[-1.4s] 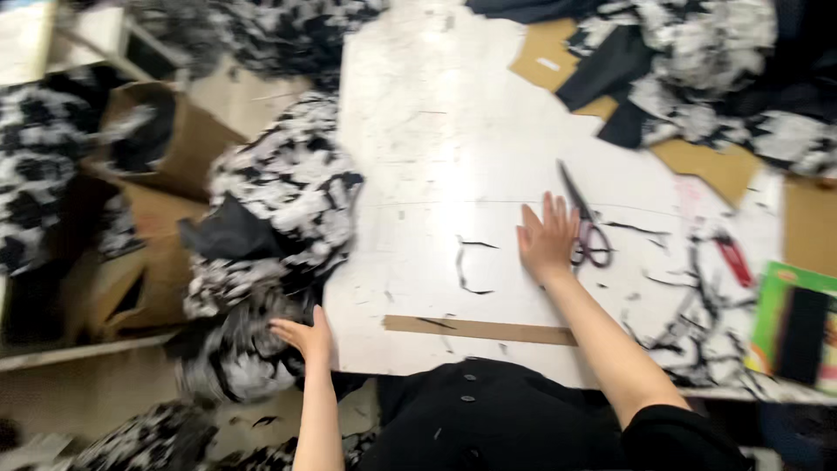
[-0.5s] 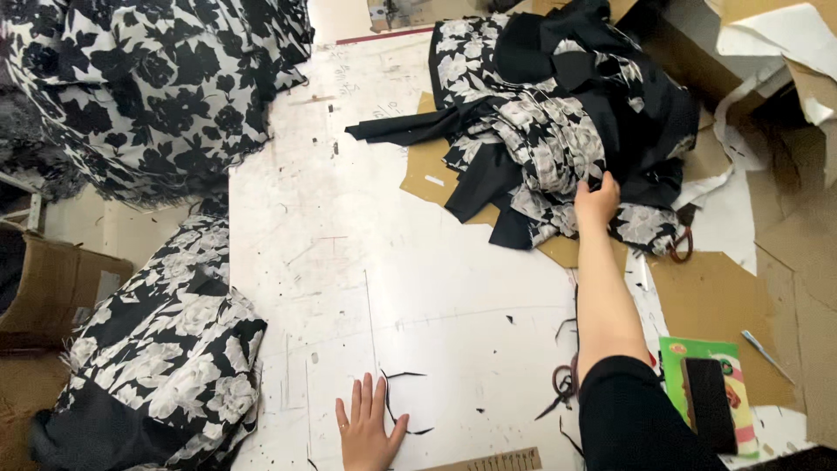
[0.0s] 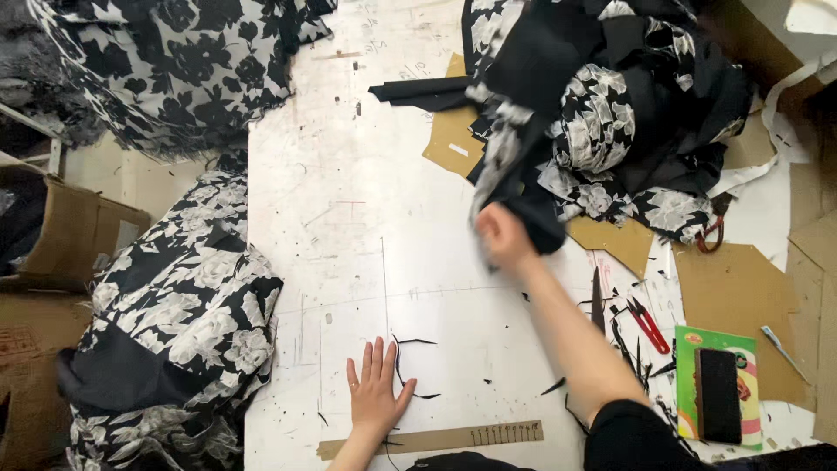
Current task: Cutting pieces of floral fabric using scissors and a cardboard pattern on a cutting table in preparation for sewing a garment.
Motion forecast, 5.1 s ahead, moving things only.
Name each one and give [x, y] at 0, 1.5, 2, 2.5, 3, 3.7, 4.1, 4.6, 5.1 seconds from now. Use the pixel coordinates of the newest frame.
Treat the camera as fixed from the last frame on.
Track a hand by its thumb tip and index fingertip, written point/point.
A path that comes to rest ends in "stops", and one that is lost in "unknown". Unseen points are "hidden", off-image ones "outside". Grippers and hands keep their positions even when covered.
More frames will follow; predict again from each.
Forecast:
floral fabric piece with black lining: [521, 170] [453, 381] [414, 433] [369, 195] [390, 237] [409, 254] [410, 254] [411, 262] [421, 268]
left hand: [412, 376]/[391, 339] [343, 423]/[341, 390] [131, 419]/[87, 421] [82, 184]/[77, 160] [287, 356]/[260, 314] [426, 380]/[410, 370] [416, 373]/[423, 364] [422, 403]/[391, 385] [411, 378]/[389, 383]
right hand: [492, 217]/[488, 222] [590, 349]/[579, 336] [706, 345]/[702, 346] [683, 109]/[689, 92] [474, 421]/[453, 363] [486, 389]/[500, 362] [485, 401]/[499, 377] [507, 392]/[513, 392] [508, 426]/[516, 408]

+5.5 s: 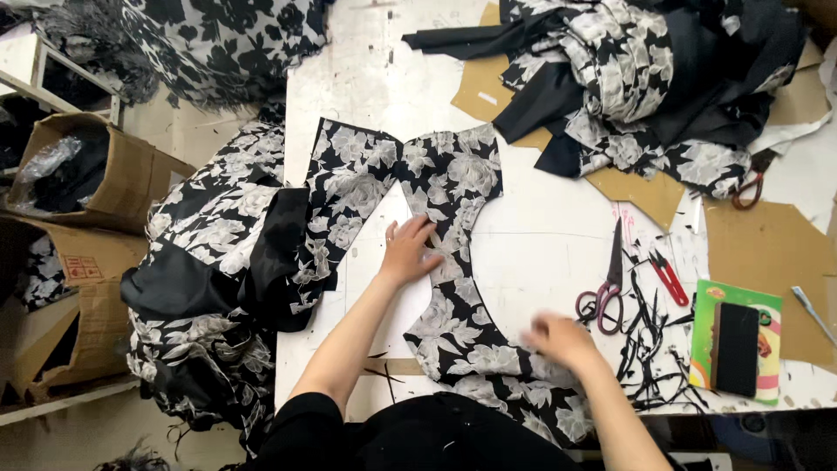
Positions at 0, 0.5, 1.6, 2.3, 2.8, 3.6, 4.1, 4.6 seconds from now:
purple-handled scissors: [611, 285] [611, 285] [585, 315] [516, 340] [510, 340] [496, 325] [488, 324] [480, 315]
floral fabric piece with black lining: [442, 203] [443, 196] [440, 216] stops
left hand: [445, 261]/[438, 227] [447, 243]/[429, 203] [482, 314]/[456, 264] [483, 317]/[456, 265] unknown
right hand: [519, 346]/[527, 338] [473, 209]/[479, 188] [589, 355]/[598, 340] [518, 371]/[532, 369] [502, 365]/[526, 372] [474, 333]/[500, 354] [470, 323]/[486, 349] [460, 309]/[473, 333]

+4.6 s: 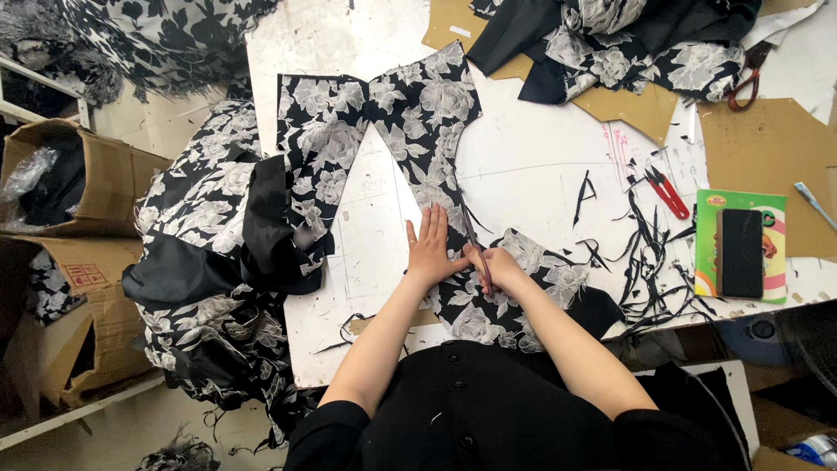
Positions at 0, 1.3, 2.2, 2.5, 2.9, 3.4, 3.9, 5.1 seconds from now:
purple-handled scissors: [476, 249] [470, 215] [591, 212] stops
floral fabric piece with black lining: [422, 164] [423, 158] [378, 236] [384, 245] [436, 274] [446, 259] [452, 273] [411, 161]
left hand: [468, 257]/[443, 208] [462, 257]/[440, 207] [339, 200]/[320, 206] [442, 290]/[444, 253] [448, 331]/[453, 320] [440, 260]/[437, 258] [461, 284]/[450, 265] [386, 161]/[386, 169]
right hand: [457, 249]/[473, 272] [464, 212]/[466, 240] [413, 296]/[410, 282] [396, 316]/[391, 308] [443, 199]/[458, 188] [464, 262]/[456, 242] [485, 256]/[462, 246] [498, 62]/[491, 30]

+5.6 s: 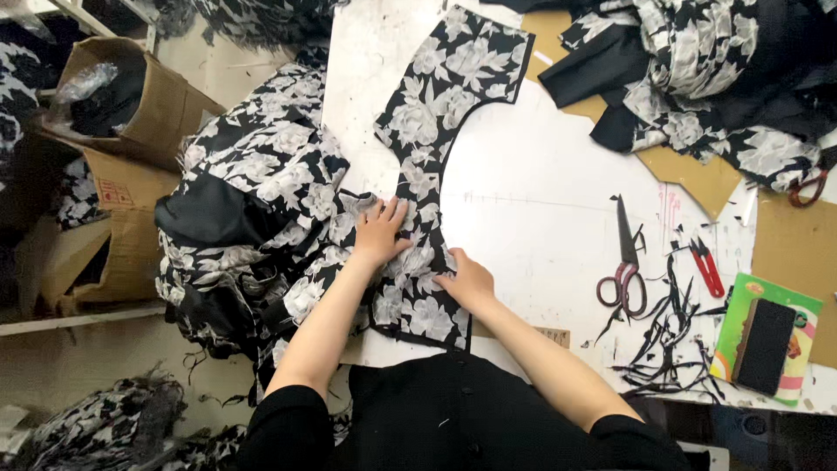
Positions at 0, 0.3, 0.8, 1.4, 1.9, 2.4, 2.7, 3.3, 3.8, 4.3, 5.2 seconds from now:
purple-handled scissors: [625, 266] [625, 266] [625, 266] [625, 266] [626, 264] [574, 297] [533, 303] [515, 291] [541, 291] [564, 265] [506, 269]
floral fabric piece with black lining: [421, 209] [430, 227] [468, 242] [465, 237] [466, 240] [461, 239] [459, 238] [463, 232] [471, 221] stops
left hand: [411, 243]/[406, 207] [423, 266]/[410, 219] [463, 228]/[458, 198] [489, 273]/[472, 206] [499, 264]/[476, 212] [497, 264]/[472, 213] [494, 259]/[473, 211] [492, 257]/[471, 209] [462, 215]/[471, 189] [459, 231]/[469, 170] [476, 255]/[471, 186]
right hand: [429, 276]/[451, 249] [496, 275]/[501, 268] [529, 305]/[527, 302] [536, 304]/[545, 304] [608, 299]/[631, 294] [589, 342]/[580, 331] [543, 334]/[557, 341] [502, 326]/[523, 337] [534, 321]/[535, 327] [560, 298]/[559, 303] [504, 278]/[507, 301]

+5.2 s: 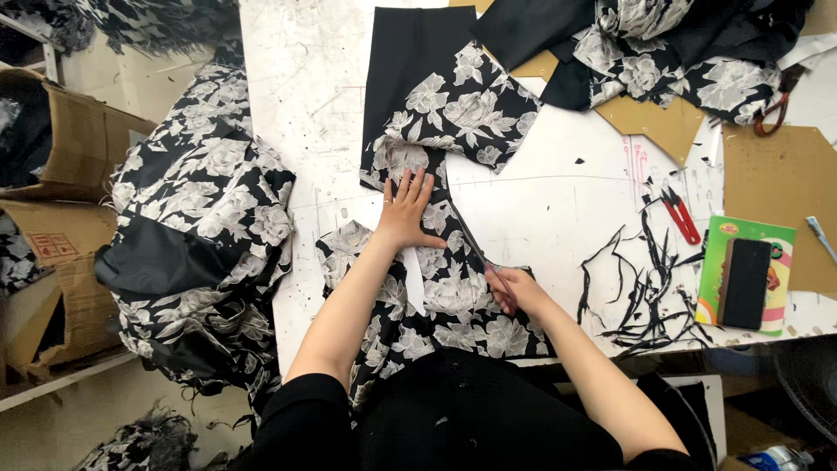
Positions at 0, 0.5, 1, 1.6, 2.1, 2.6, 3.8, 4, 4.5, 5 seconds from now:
purple-handled scissors: [483, 260] [472, 267] [492, 267] [499, 272] [488, 253] [487, 243] [586, 273] stops
floral fabric piece with black lining: [434, 216] [432, 219] [445, 222] [445, 223] [443, 216] [443, 219] [409, 248] [386, 292] [464, 310] [470, 282]
left hand: [450, 249]/[432, 177] [455, 252]/[433, 178] [484, 269]/[448, 199] [455, 228]/[441, 168] [456, 230]/[428, 167] [457, 230]/[428, 166] [376, 281]/[365, 293] [322, 280]/[326, 282] [303, 282]/[309, 264] [369, 235]/[402, 233]
right hand: [482, 269]/[490, 291] [460, 274]/[475, 291] [483, 280]/[506, 298] [491, 283]/[513, 301] [473, 270]/[498, 289] [470, 258]/[492, 279] [425, 219]/[431, 216] [481, 226]/[478, 237] [670, 224]/[631, 207] [738, 329]/[673, 300]

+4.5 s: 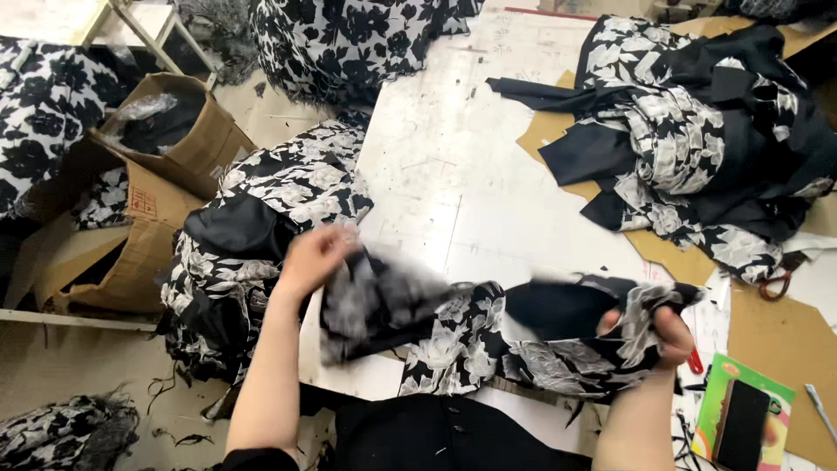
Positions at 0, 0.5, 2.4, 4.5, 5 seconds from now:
purple-handled scissors: [592, 336] [592, 336] [592, 336] [601, 342] [573, 384]
floral fabric piece with black lining: [484, 327] [491, 309] [489, 299] [316, 204] [316, 204]
left hand: [367, 261]/[372, 254] [416, 261]/[439, 276] [433, 306]/[478, 321] unknown
right hand: [668, 308]/[638, 284] [707, 374]/[659, 338] [560, 339]/[544, 282] [592, 297]/[610, 291] [675, 178]/[716, 174]

